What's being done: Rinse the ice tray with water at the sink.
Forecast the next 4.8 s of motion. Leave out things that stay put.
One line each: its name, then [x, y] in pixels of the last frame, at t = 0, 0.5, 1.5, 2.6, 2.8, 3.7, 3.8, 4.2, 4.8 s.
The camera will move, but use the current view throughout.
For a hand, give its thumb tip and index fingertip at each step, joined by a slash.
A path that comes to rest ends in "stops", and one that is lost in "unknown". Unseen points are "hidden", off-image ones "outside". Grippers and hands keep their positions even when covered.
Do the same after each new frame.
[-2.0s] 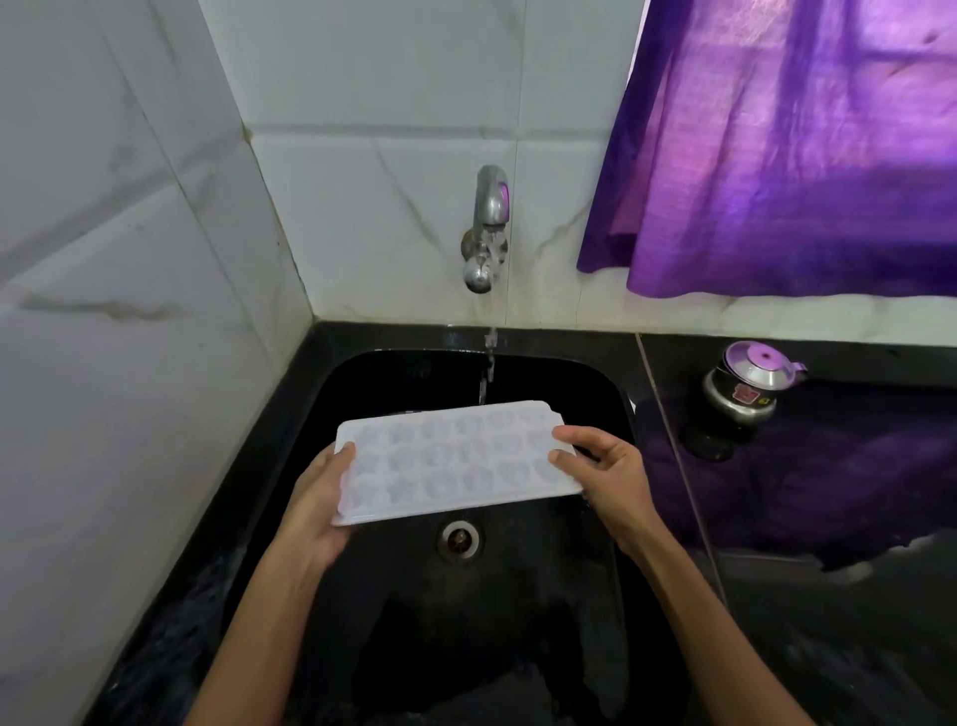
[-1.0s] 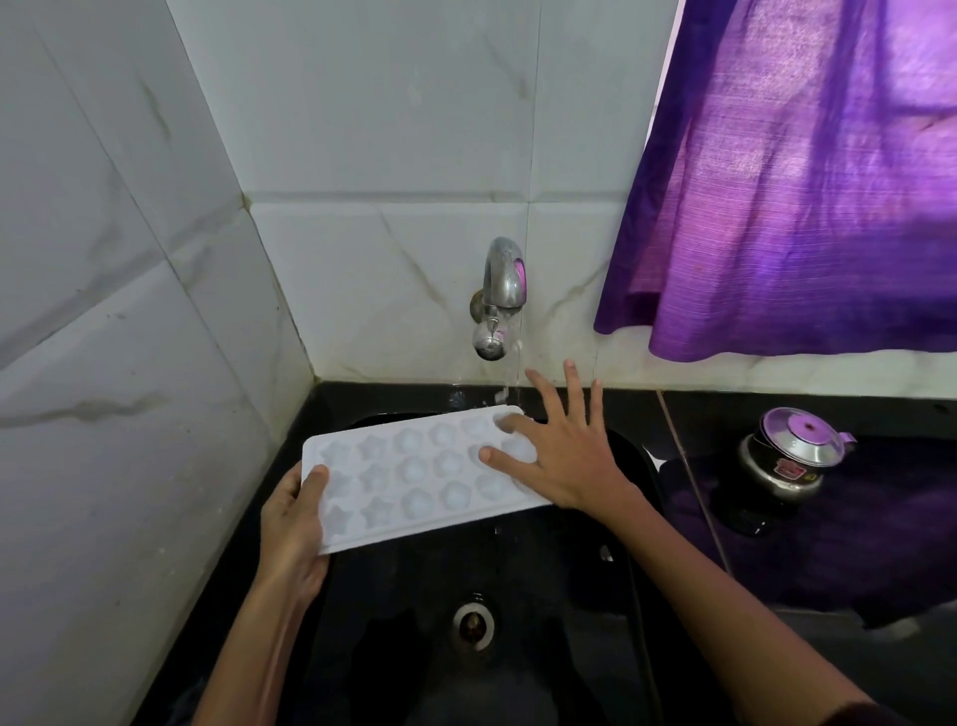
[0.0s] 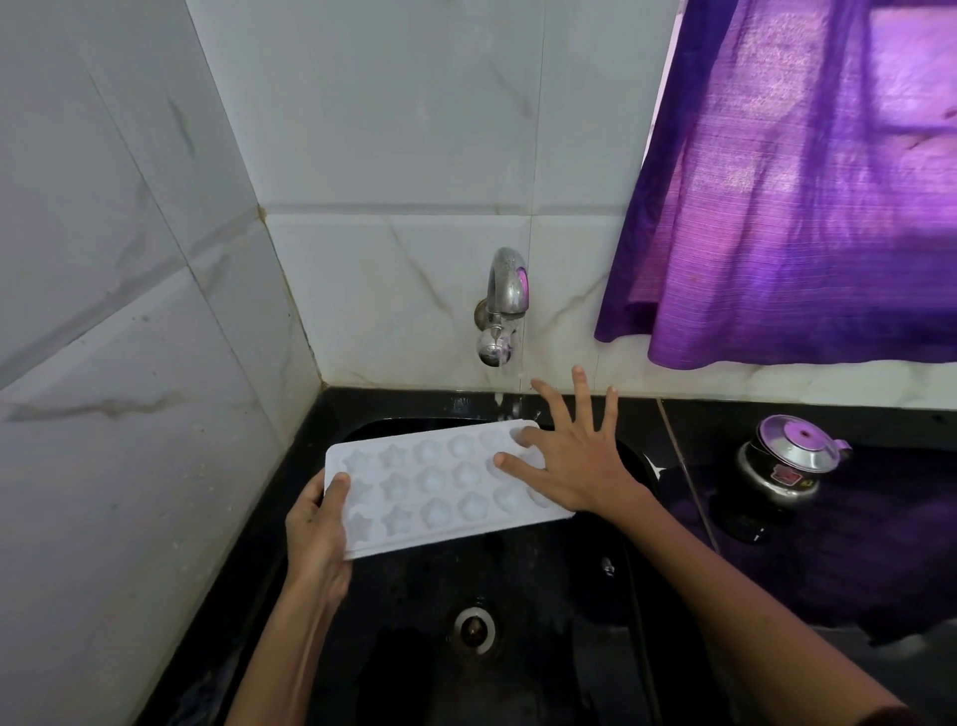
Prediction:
white plastic ice tray: [446, 486] [441, 475] [456, 465] [454, 469] [458, 473] [479, 473] [480, 478] [480, 477] [482, 459]
left hand: [345, 472]/[345, 462] [339, 464]/[340, 455] [358, 454]/[355, 446] [357, 454]/[356, 447] [359, 458]/[359, 451] [379, 455]/[380, 448] [380, 456]/[380, 447] [385, 460]/[383, 452] [385, 443]/[384, 435]
right hand: [493, 459]/[504, 437] [501, 488]/[515, 439] [498, 476]/[523, 446] [512, 518]/[535, 468] [511, 524]/[537, 486] [493, 473]/[510, 433] [496, 473]/[514, 438] [486, 470]/[511, 434] [504, 469]/[518, 442]

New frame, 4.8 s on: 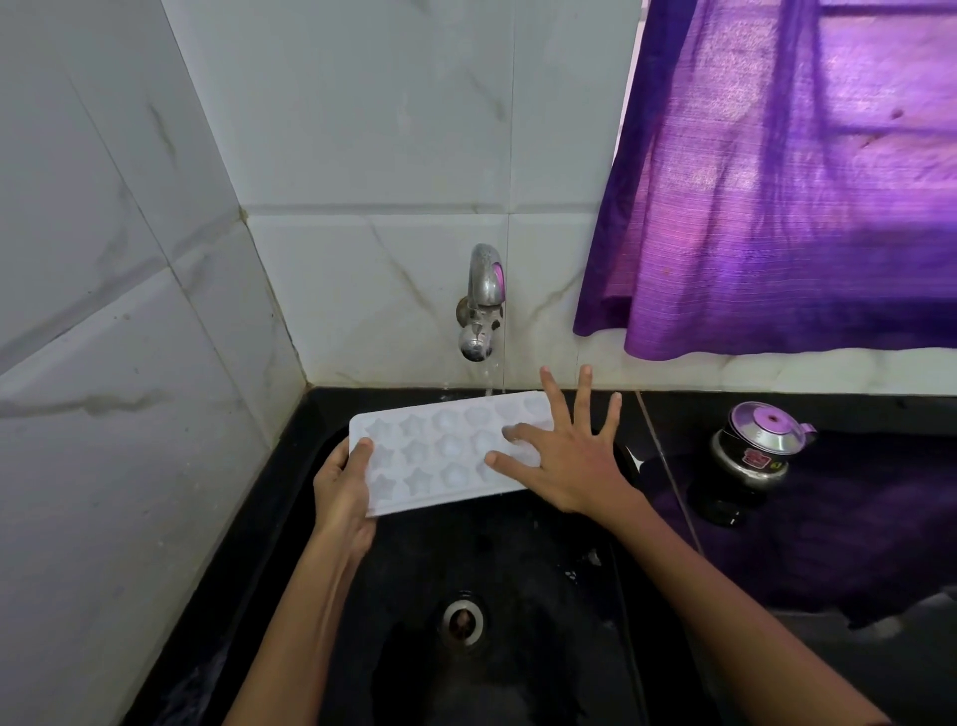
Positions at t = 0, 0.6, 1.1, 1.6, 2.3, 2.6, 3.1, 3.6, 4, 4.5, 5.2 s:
white plastic ice tray: [465, 451] [467, 451] [471, 450] [450, 449] [454, 452] [459, 452] [480, 451] [510, 444] [505, 449] [502, 449] [498, 445]
left hand: [369, 437]/[368, 429] [373, 440]/[372, 433] [376, 432]/[376, 426] [353, 439]/[354, 432] [364, 439]/[366, 433] [364, 440]/[366, 432] [386, 441]/[391, 436] [414, 430]/[418, 424] [409, 433]/[410, 428] [406, 435]/[407, 431] [400, 429]/[402, 425]
right hand: [485, 458]/[500, 433] [484, 457]/[504, 438] [487, 443]/[508, 431] [514, 456]/[506, 455] [477, 512]/[501, 458] [483, 506]/[509, 464] [500, 475]/[525, 467] [517, 416]/[504, 415] [509, 407]/[507, 420] [511, 416]/[500, 418] [508, 425]/[507, 440]

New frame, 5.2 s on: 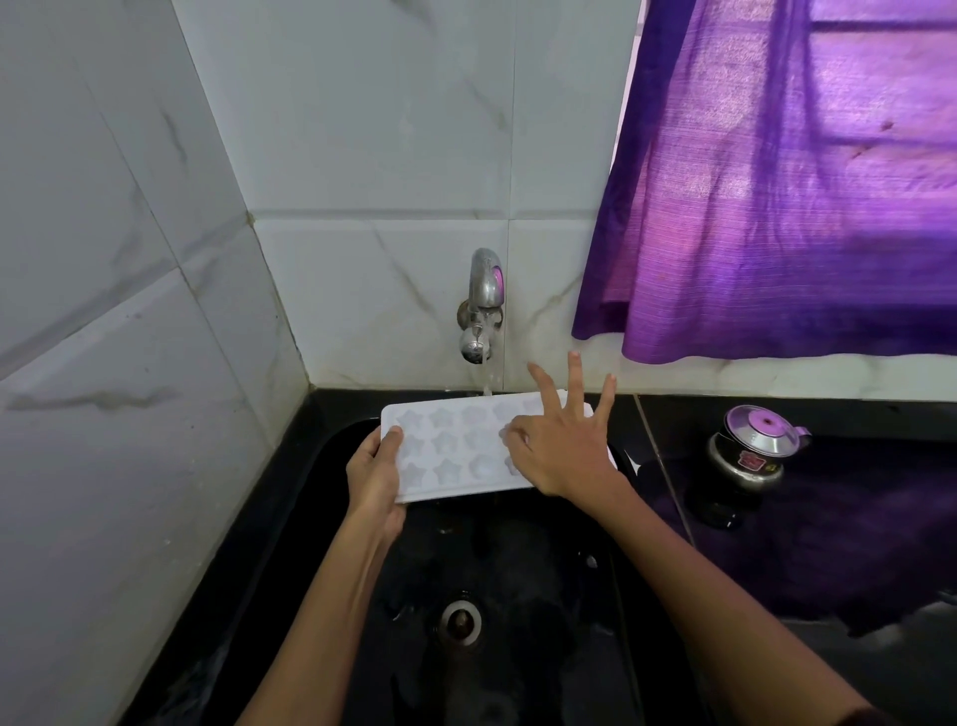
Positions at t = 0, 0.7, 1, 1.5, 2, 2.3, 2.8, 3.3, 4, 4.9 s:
white plastic ice tray: [496, 445] [499, 442] [489, 439] [496, 441] [493, 436] [500, 436] [505, 437] [520, 443] stops
left hand: [400, 428]/[402, 425] [402, 428]/[405, 426] [395, 429]/[398, 425] [399, 426]/[402, 423] [395, 424]/[403, 422] [400, 423]/[406, 421] [405, 425]/[412, 421] [424, 423]/[428, 419] stops
right hand: [506, 424]/[505, 440] [513, 433]/[501, 439] [548, 431]/[518, 427] [524, 459]/[511, 460] [525, 466]/[504, 462] [523, 455]/[511, 462] [521, 445]/[518, 468] [500, 406]/[486, 415] [494, 409]/[484, 417] [503, 421]/[489, 435]

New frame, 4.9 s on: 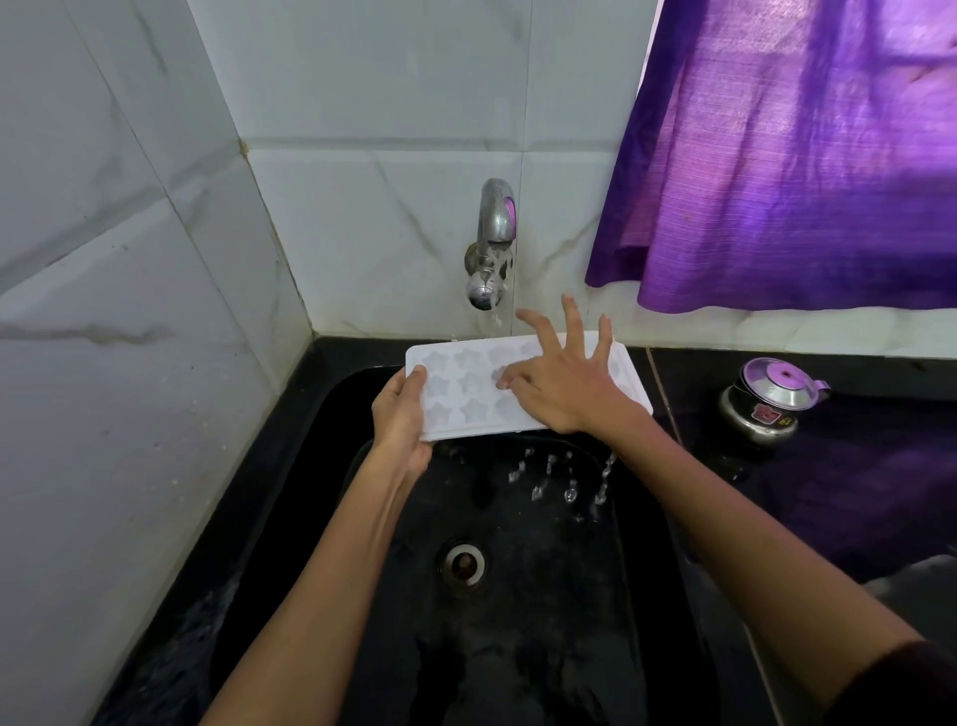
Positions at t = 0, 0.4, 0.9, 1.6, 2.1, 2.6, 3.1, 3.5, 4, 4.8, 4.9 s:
white plastic ice tray: [526, 383] [534, 382] [533, 387] [524, 376] [525, 385] [546, 392] [563, 401] [563, 395] [555, 397] [551, 384] [547, 387]
left hand: [426, 370]/[430, 366] [432, 367]/[437, 363] [434, 370]/[439, 367] [426, 361]/[430, 357] [425, 369]/[433, 367] [446, 374]/[454, 372] [460, 378]/[470, 377] [460, 375]/[475, 374] [455, 378]/[466, 377] [447, 363]/[458, 363] [443, 363]/[455, 362]
right hand: [511, 366]/[496, 382] [513, 368]/[504, 380] [515, 373]/[502, 386] [525, 397]/[497, 400] [516, 392]/[505, 406] [538, 368]/[510, 370] [511, 360]/[502, 368] [510, 362]/[515, 383] [509, 361]/[499, 374] [508, 385]/[498, 400] [501, 374]/[487, 380]

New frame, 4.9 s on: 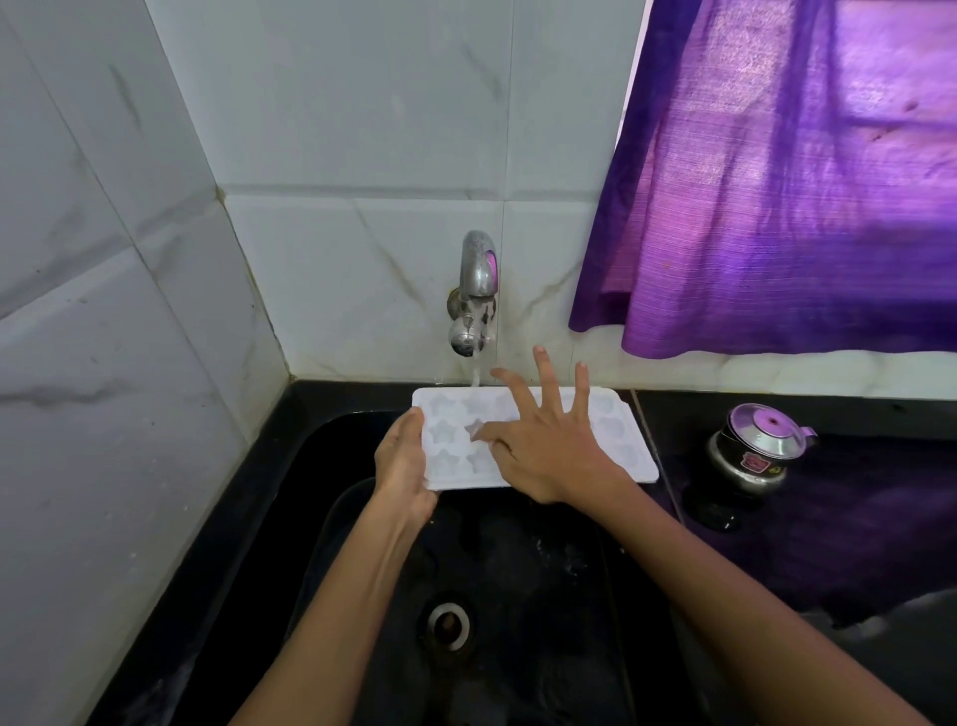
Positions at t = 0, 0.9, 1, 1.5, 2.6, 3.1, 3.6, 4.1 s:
white plastic ice tray: [532, 437] [526, 429] [526, 430] [525, 431] [528, 453] [556, 460] [554, 454] [544, 455]
left hand: [424, 414]/[437, 411] [415, 412]/[430, 409] [416, 412]/[431, 410] [414, 413]/[431, 413] [422, 434]/[440, 433] [439, 438]/[463, 435] [437, 433]/[458, 430] [424, 437]/[444, 436]
right hand: [485, 429]/[470, 433] [490, 440]/[472, 447] [476, 452]/[463, 452] [451, 459]/[471, 478] [453, 478]/[465, 499] [462, 400]/[447, 428] [444, 401]/[443, 426] [460, 393]/[439, 433]

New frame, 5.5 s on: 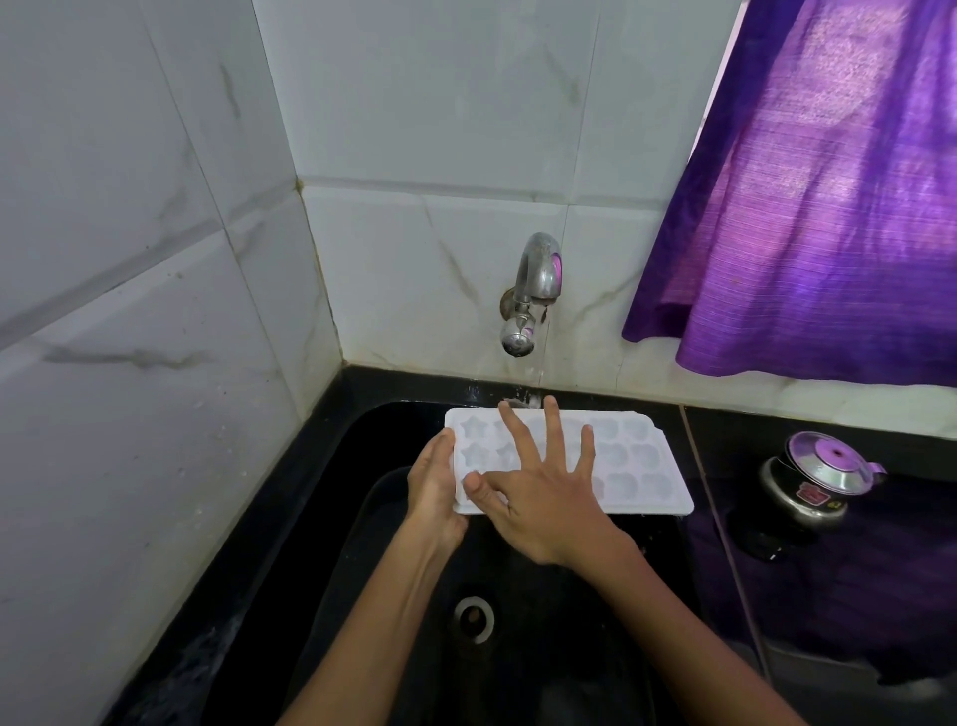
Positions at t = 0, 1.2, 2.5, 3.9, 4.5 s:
white plastic ice tray: [565, 461] [533, 452] [514, 451] [527, 518] [512, 621]
left hand: [452, 433]/[465, 433] [427, 422]/[449, 423] [412, 421]/[434, 422] [419, 492]/[445, 489] [405, 595]/[420, 585]
right hand: [463, 480]/[459, 491] [543, 337]/[544, 344] [575, 337]/[560, 363] [641, 530]/[637, 501] [625, 645]/[621, 613]

